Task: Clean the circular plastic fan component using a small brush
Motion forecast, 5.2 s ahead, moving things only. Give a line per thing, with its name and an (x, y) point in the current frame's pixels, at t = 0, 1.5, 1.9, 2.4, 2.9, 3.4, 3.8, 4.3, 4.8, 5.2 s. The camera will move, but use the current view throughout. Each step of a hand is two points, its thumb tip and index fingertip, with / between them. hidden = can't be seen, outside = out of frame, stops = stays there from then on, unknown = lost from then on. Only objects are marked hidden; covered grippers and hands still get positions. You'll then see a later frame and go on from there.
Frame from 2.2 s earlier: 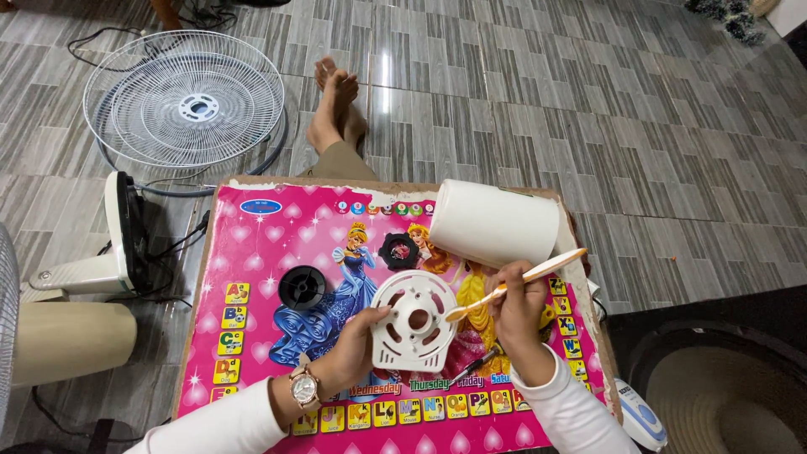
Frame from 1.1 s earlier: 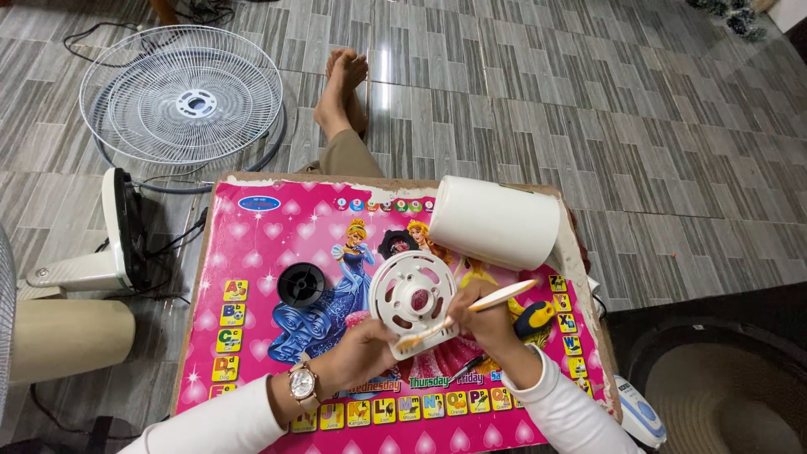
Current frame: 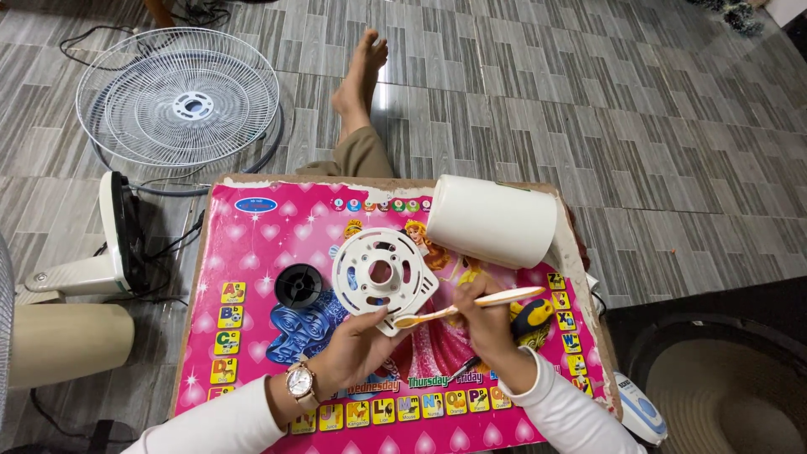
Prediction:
white circular plastic fan cover: (382, 276) (390, 282) (390, 283) (390, 283) (390, 282) (416, 319) (413, 322) (429, 377) (414, 326) (418, 327)
orange and white toothbrush: (469, 305) (502, 282) (491, 290) (507, 275) (492, 287) (507, 284) (500, 293) (475, 316) (509, 284) (499, 299)
left hand: (386, 315)/(404, 288) (392, 319)/(413, 292) (391, 319)/(413, 295) (391, 320)/(410, 291) (389, 318)/(409, 293) (390, 332)/(397, 314) (384, 332)/(390, 317) (400, 372)/(420, 361) (392, 349)/(419, 327) (397, 326)/(400, 284)
right hand: (460, 292)/(472, 303) (486, 271)/(499, 285) (477, 277)/(489, 290) (489, 264)/(503, 279) (477, 274)/(491, 284) (495, 266)/(504, 281) (484, 278)/(499, 290) (456, 310)/(473, 313) (510, 278)/(484, 272) (453, 301)/(451, 283)

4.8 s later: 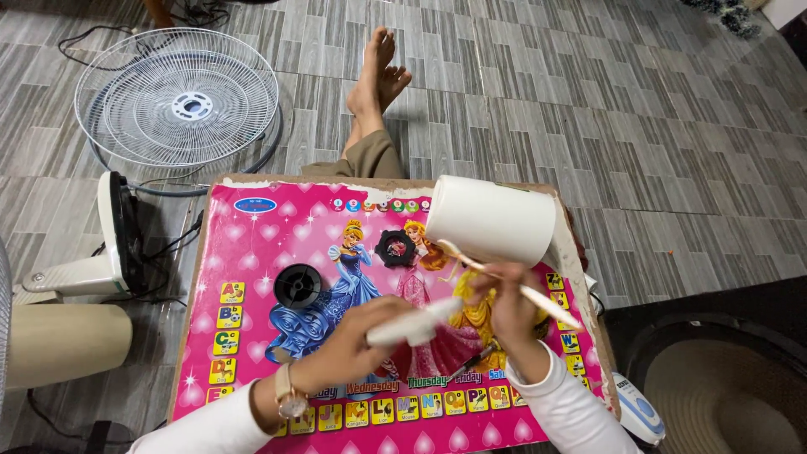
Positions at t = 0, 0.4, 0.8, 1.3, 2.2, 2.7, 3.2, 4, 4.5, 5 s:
white circular plastic fan cover: (415, 324) (418, 325) (413, 345) (417, 360) (409, 377) (412, 376) (412, 377) (409, 354) stops
orange and white toothbrush: (509, 282) (499, 298) (509, 312) (510, 288) (464, 296) (461, 315) (468, 309) (458, 325) stops
left hand: (392, 347)/(420, 326) (398, 324)/(401, 282) (376, 308)/(419, 317) (383, 307)/(428, 328) (370, 300)/(424, 336) (375, 304)/(427, 340) (373, 304)/(428, 337) (355, 292)/(413, 315) stops
right hand: (510, 277)/(484, 271) (453, 300)/(451, 282) (493, 297)/(465, 288) (522, 280)/(503, 271) (462, 289)/(474, 281) (458, 308)/(473, 298) (461, 307)/(471, 299) (446, 323)/(464, 327) (437, 324)/(459, 338) (444, 318)/(467, 329)

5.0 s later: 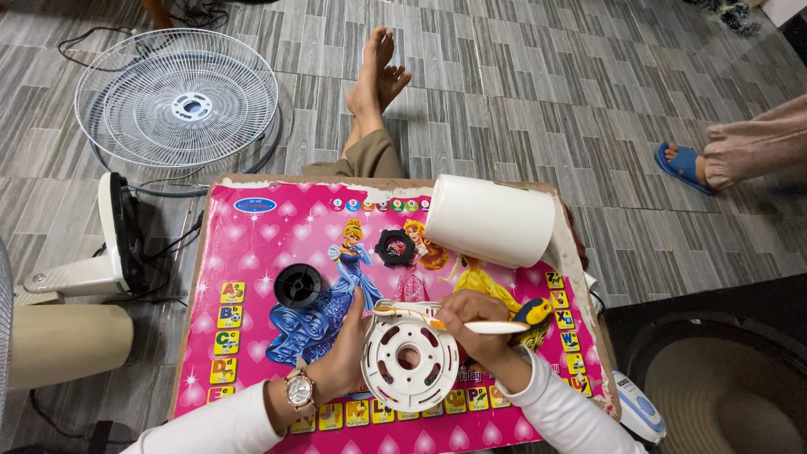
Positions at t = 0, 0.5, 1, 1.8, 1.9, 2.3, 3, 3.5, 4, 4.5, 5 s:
orange and white toothbrush: (451, 324) (451, 328) (453, 321) (463, 319) (457, 319) (456, 318) (475, 309) (453, 325) (460, 326) (444, 339) (445, 321)
right hand: (442, 316)/(466, 326) (442, 317)/(466, 328) (444, 312)/(468, 323) (455, 312)/(471, 319) (446, 320)/(463, 322) (448, 313)/(469, 323) (468, 300)/(488, 316) (441, 325)/(460, 328) (448, 323)/(472, 331) (434, 338)/(455, 340) (432, 327)/(453, 329)

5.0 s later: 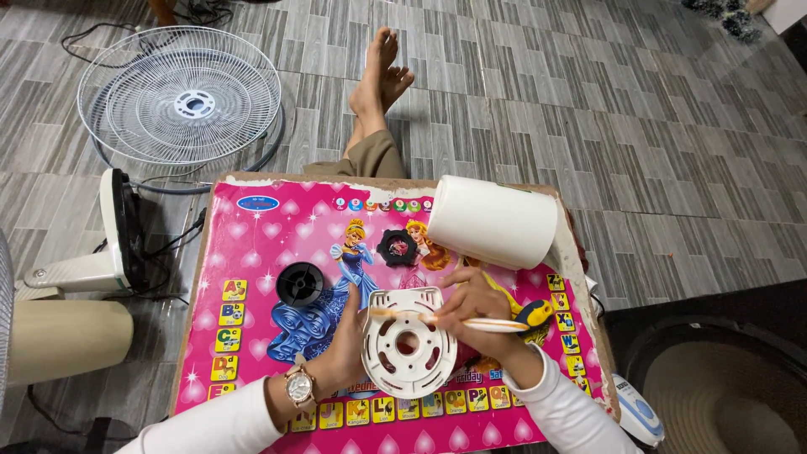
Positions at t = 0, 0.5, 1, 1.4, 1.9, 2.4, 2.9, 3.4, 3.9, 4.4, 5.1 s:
white circular plastic fan cover: (407, 343) (408, 344) (409, 347) (410, 354) (411, 356) (406, 343) (406, 306) (418, 324) (414, 324) (413, 328) (416, 339)
orange and white toothbrush: (448, 322) (447, 339) (454, 317) (457, 321) (462, 325) (470, 313) (470, 310) (452, 318) (451, 333) (441, 338) (453, 324)
left hand: (349, 286)/(412, 309) (351, 287)/(408, 310) (353, 287)/(413, 308) (359, 290)/(415, 317) (364, 293)/(412, 319) (361, 289)/(406, 303) (361, 290)/(400, 277) (374, 337)/(402, 283) (380, 310)/(400, 272) (362, 283)/(405, 282) (361, 282)/(410, 294)
right hand: (435, 327)/(455, 330) (436, 339)/(458, 341) (447, 313)/(465, 320) (450, 321)/(470, 325) (452, 322)/(480, 324) (463, 308)/(488, 315) (470, 336)/(453, 304) (435, 320)/(444, 309) (437, 328)/(447, 332) (427, 333)/(433, 336) (438, 321)/(447, 327)

